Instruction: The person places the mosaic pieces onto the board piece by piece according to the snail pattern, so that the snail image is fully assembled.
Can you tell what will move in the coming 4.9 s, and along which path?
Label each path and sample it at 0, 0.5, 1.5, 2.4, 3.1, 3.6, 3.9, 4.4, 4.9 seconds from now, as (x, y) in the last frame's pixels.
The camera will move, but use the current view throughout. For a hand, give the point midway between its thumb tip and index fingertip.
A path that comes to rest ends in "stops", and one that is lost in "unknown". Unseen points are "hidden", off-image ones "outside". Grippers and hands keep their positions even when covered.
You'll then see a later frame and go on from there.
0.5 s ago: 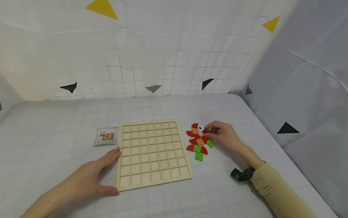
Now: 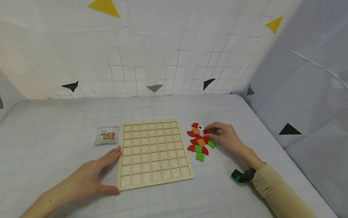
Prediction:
red quarter-circle mosaic piece: (206, 131) (206, 132) (194, 129) (173, 134) (169, 136) stops
right hand: (209, 133) (209, 132) (197, 130) (175, 135) (171, 137) (172, 137) (172, 138) (176, 136) (198, 126)

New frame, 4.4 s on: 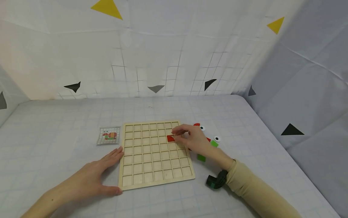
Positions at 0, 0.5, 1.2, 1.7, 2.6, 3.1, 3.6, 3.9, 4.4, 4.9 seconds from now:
orange square mosaic piece: (198, 131) (198, 131) (198, 131) (197, 130) (196, 128) (188, 128) (184, 128) (182, 129) (170, 133) (165, 138)
right hand: (177, 136) (199, 127) (202, 130) (202, 130) (201, 128) (194, 128) (191, 129) (188, 129) (176, 134) (170, 139)

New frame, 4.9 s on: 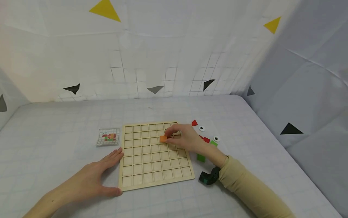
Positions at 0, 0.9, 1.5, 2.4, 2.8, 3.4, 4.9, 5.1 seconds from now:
right hand: (169, 139) (167, 139) (167, 139) (202, 134) (208, 141) (206, 141) (207, 140) (207, 138)

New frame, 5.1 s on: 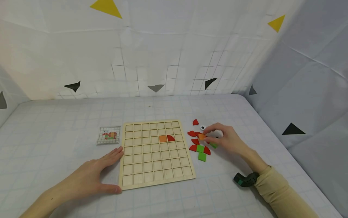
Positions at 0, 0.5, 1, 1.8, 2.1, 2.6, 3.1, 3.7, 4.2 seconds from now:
orange square mosaic piece: (202, 137) (191, 133) (178, 135) (166, 143) (165, 146) stops
right hand: (208, 137) (197, 133) (184, 135) (171, 143) (169, 145) (169, 146) (175, 140) (197, 132) (196, 132)

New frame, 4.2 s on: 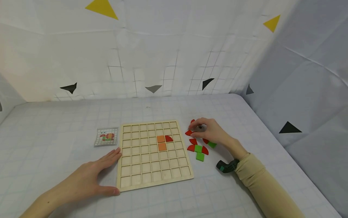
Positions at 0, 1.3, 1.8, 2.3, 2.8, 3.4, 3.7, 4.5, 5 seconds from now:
red quarter-circle mosaic piece: (189, 133) (188, 133) (188, 132) (180, 136) (172, 144) (170, 146) stops
right hand: (194, 132) (192, 132) (192, 132) (182, 136) (175, 144) (174, 145) (174, 145) (176, 140) (191, 125)

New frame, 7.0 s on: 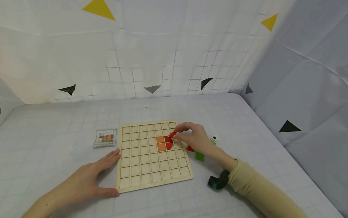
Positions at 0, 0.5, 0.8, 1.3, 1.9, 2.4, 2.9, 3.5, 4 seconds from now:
red quarter-circle mosaic piece: (172, 135) (160, 138) (155, 140) (152, 141) stops
right hand: (178, 134) (165, 137) (160, 138) (157, 140) (157, 141) (161, 138) (190, 134) (198, 141) (198, 141)

